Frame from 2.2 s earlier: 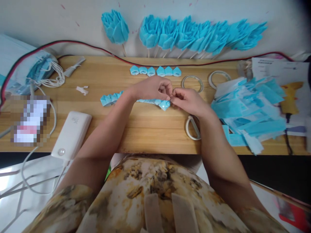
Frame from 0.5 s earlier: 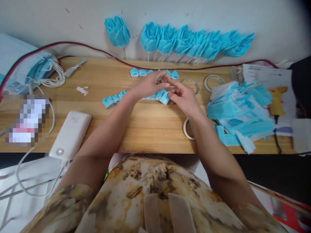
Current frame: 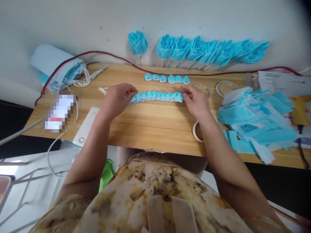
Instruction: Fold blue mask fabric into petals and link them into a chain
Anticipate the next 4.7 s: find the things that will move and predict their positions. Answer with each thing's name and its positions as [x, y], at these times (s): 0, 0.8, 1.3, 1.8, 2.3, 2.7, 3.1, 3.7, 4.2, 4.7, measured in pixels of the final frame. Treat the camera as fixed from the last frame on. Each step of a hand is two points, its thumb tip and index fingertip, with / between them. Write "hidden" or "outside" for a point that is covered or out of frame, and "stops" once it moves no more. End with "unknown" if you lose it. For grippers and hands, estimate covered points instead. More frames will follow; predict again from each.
long chain of blue fabric petals: [157, 96] [152, 97] [149, 95] [150, 96] [148, 95] [148, 95] [149, 97] stops
left hand: [135, 93]/[136, 94] [160, 113]/[163, 114] [167, 114]/[172, 109] [168, 113]/[169, 113] [147, 120]/[151, 115] [146, 115]/[150, 112] [144, 110]/[148, 101] [145, 109]/[148, 109] stops
right hand: [182, 93]/[177, 89] [179, 96]/[178, 88] [178, 101]/[178, 91] [190, 90]/[186, 86] [162, 103]/[158, 89] [157, 89]/[152, 89] [155, 95]/[155, 96] [156, 94]/[155, 96] [156, 94]/[155, 97] [156, 89]/[153, 92]

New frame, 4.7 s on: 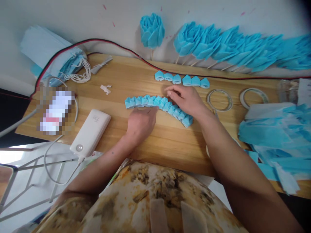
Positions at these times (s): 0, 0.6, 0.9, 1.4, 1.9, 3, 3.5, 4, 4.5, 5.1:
long chain of blue fabric petals: [161, 102] [158, 102] [159, 104] [168, 114] [171, 113] stops
left hand: [152, 114]/[156, 111] [153, 115]/[157, 113] [156, 118]/[162, 120] [163, 106]/[169, 107] [171, 103]/[170, 105] [171, 104]/[169, 110] [171, 105]/[170, 111] [170, 106]/[169, 112] [169, 104]/[168, 110] [171, 106]/[170, 112]
right hand: [168, 93]/[163, 95] [161, 97]/[160, 99] [161, 97]/[162, 101] [171, 105]/[172, 108] [178, 107]/[173, 106] [178, 107]/[175, 107] [174, 110]/[172, 110] [179, 108]/[177, 108] [184, 105]/[178, 102] [175, 110]/[173, 108]

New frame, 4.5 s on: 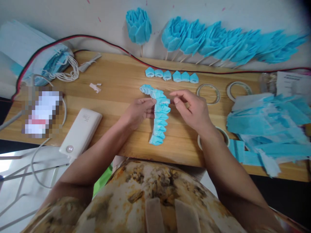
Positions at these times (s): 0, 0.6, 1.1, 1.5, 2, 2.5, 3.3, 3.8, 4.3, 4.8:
right hand: [174, 100]/[168, 97] [166, 104]/[164, 103] [169, 103]/[165, 104] [171, 102]/[165, 104] [174, 93]/[170, 101] [166, 103]/[170, 107] [171, 101]/[167, 98] [165, 105]/[161, 103] stops

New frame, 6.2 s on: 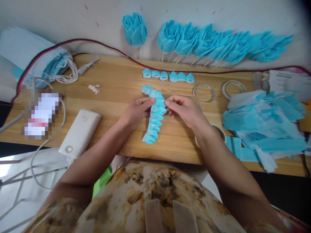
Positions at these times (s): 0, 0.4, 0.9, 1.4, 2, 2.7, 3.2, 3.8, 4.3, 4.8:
left hand: [160, 98]/[158, 106] [157, 93]/[157, 106] [161, 99]/[157, 105] [160, 100]/[158, 106] [162, 102]/[158, 108] [160, 99]/[156, 107] [158, 95]/[156, 106] [156, 99]/[153, 105] [158, 100]/[155, 106] [155, 98]/[153, 102]
right hand: [161, 102]/[166, 108] [164, 102]/[166, 106] [165, 102]/[168, 108] [161, 105]/[161, 103] [164, 108]/[159, 100] [162, 100]/[168, 110] [165, 102]/[166, 107] [169, 98]/[166, 100] [161, 104]/[159, 104] [163, 103]/[155, 104]

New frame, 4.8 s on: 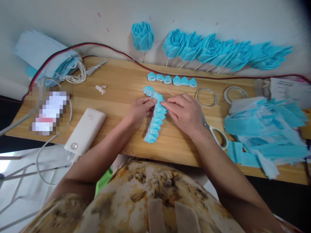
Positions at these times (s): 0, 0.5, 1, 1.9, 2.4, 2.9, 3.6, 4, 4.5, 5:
long chain of blue fabric petals: [159, 109] [161, 107] [163, 113] [160, 117] [160, 116] [158, 116] stops
left hand: [159, 100]/[157, 104] [160, 99]/[156, 104] [156, 110]/[153, 118] [144, 106]/[150, 106] [141, 106]/[148, 106] [142, 106]/[148, 107] [142, 107]/[147, 107] [137, 107]/[148, 106] [138, 106]/[149, 105] [139, 108]/[148, 107]
right hand: [167, 105]/[159, 106] [170, 97]/[167, 106] [168, 107]/[169, 111] [165, 109]/[164, 111] [173, 109]/[169, 108] [156, 104]/[151, 106] [156, 103]/[157, 107] stops

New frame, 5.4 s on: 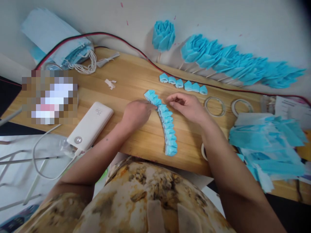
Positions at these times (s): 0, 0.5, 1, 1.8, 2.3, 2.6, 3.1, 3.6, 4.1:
left hand: [147, 108]/[156, 108] [148, 108]/[155, 107] [147, 107]/[155, 106] [146, 107]/[155, 107] [146, 107]/[155, 106] [147, 107]/[155, 106] [149, 106]/[155, 106] [145, 106]/[148, 106] [147, 105]/[144, 110]
right hand: [169, 103]/[165, 102] [166, 105]/[159, 108] [165, 105]/[158, 107] [163, 104]/[156, 107] [186, 109]/[180, 109] [184, 117]/[175, 115] [166, 101]/[155, 102] [167, 101]/[157, 99] [182, 132]/[182, 115]

